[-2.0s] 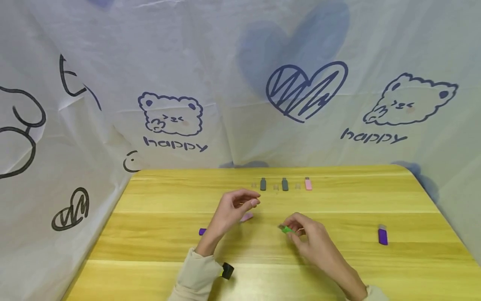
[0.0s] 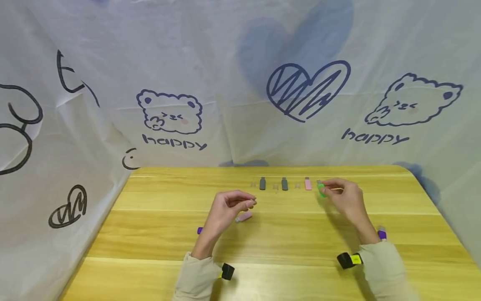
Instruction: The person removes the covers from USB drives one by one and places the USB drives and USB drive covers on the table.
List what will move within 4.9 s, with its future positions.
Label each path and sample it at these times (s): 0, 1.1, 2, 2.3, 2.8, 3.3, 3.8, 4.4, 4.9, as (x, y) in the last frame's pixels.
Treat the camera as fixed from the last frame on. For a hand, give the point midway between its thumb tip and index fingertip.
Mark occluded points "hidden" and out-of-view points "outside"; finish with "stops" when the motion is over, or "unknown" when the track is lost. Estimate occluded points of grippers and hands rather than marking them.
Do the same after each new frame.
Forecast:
green USB drive: (322, 190) (331, 185) stops
clear USB cap: (255, 201) (266, 210) (317, 185) (321, 185) (321, 187) stops
left hand: (251, 199) (264, 205) (313, 182) (318, 181) (321, 184) (318, 179) (289, 171) (248, 174) (233, 174)
right hand: (315, 183) (327, 180) (350, 184) (359, 185) (375, 190) (375, 190) (366, 187) (351, 185) (312, 183)

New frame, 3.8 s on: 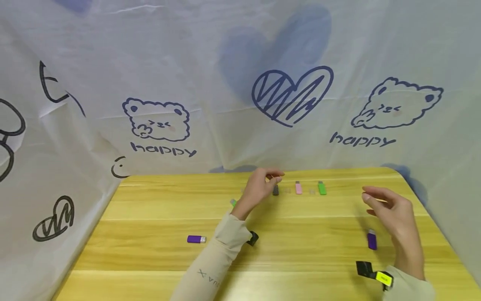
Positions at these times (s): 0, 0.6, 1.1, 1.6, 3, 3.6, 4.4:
green USB drive: (234, 203) (234, 203) (234, 203) (234, 203) (237, 201) (253, 204) (263, 197)
clear USB cap: (233, 202) (233, 202) (233, 202) (233, 202) (235, 197) (250, 200) (260, 192)
left hand: (279, 175) (237, 180) (222, 179) (219, 179) (213, 177) (219, 179) (235, 185)
right hand: (354, 190) (340, 188) (301, 187) (245, 195) (234, 199) (251, 200) (261, 195)

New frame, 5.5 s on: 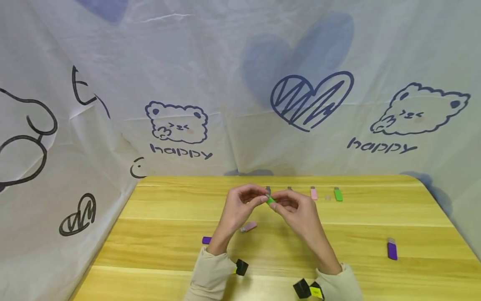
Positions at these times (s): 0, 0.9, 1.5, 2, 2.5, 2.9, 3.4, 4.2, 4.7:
green USB drive: (271, 201) (275, 201) (279, 203) (271, 213) stops
clear USB cap: (267, 196) (245, 186) (243, 188) (246, 191) (247, 194) (252, 199) (259, 207) (259, 210) (258, 211)
left hand: (265, 193) (243, 184) (242, 184) (245, 189) (246, 192) (250, 196) (257, 202) (258, 205) (251, 197)
right hand: (268, 198) (272, 199) (275, 197) (268, 205) (267, 206) (268, 204) (290, 199) (309, 197) (305, 197)

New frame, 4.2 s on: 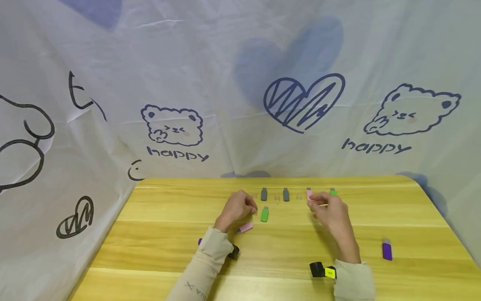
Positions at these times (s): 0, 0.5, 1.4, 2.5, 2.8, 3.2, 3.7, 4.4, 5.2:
pink USB drive: (246, 227) (246, 227) (246, 227) (242, 230) (242, 229) (246, 224) (260, 211) (259, 201) (254, 202)
clear USB cap: (240, 231) (240, 231) (240, 231) (238, 231) (238, 231) (241, 224) (255, 207) (254, 197) (249, 197)
left hand: (254, 207) (247, 198) (232, 195) (224, 190) (223, 189) (224, 189) (230, 191) (241, 192) (246, 194)
right hand: (304, 198) (300, 198) (279, 201) (236, 223) (237, 224) (239, 221) (252, 206) (253, 197) (249, 197)

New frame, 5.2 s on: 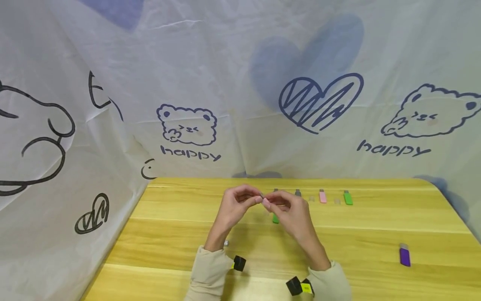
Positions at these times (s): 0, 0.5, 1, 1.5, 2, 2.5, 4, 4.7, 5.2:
pink USB drive: (267, 202) (266, 202) (268, 202) (298, 196) (304, 210) (302, 216) stops
clear USB cap: (262, 197) (260, 196) (245, 190) (247, 191) (252, 194) (254, 196) (294, 216) stops
left hand: (259, 194) (257, 193) (243, 187) (244, 188) (249, 190) (252, 193) (291, 211) (284, 202) (263, 193)
right hand: (262, 198) (262, 197) (267, 199) (293, 191) (300, 202) (296, 209) (339, 203) (336, 203) (326, 196)

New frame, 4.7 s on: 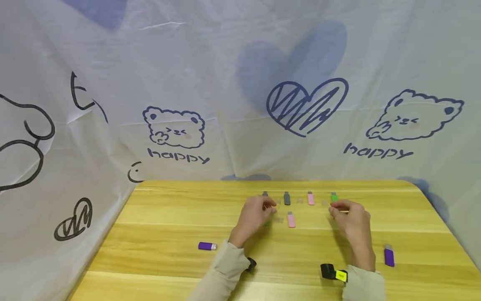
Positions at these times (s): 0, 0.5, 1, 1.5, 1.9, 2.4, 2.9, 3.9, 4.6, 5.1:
purple USB drive: (207, 246) (207, 246) (207, 246) (207, 246) (207, 246) (202, 244) (218, 238) (267, 202) (270, 200) (265, 204)
left hand: (273, 205) (251, 195) (212, 183) (190, 189) (184, 191) (185, 191) (198, 190) (237, 190) (263, 203) (257, 196)
right hand: (324, 204) (314, 198) (283, 195) (222, 218) (207, 237) (206, 240) (218, 235) (264, 198) (270, 194) (262, 199)

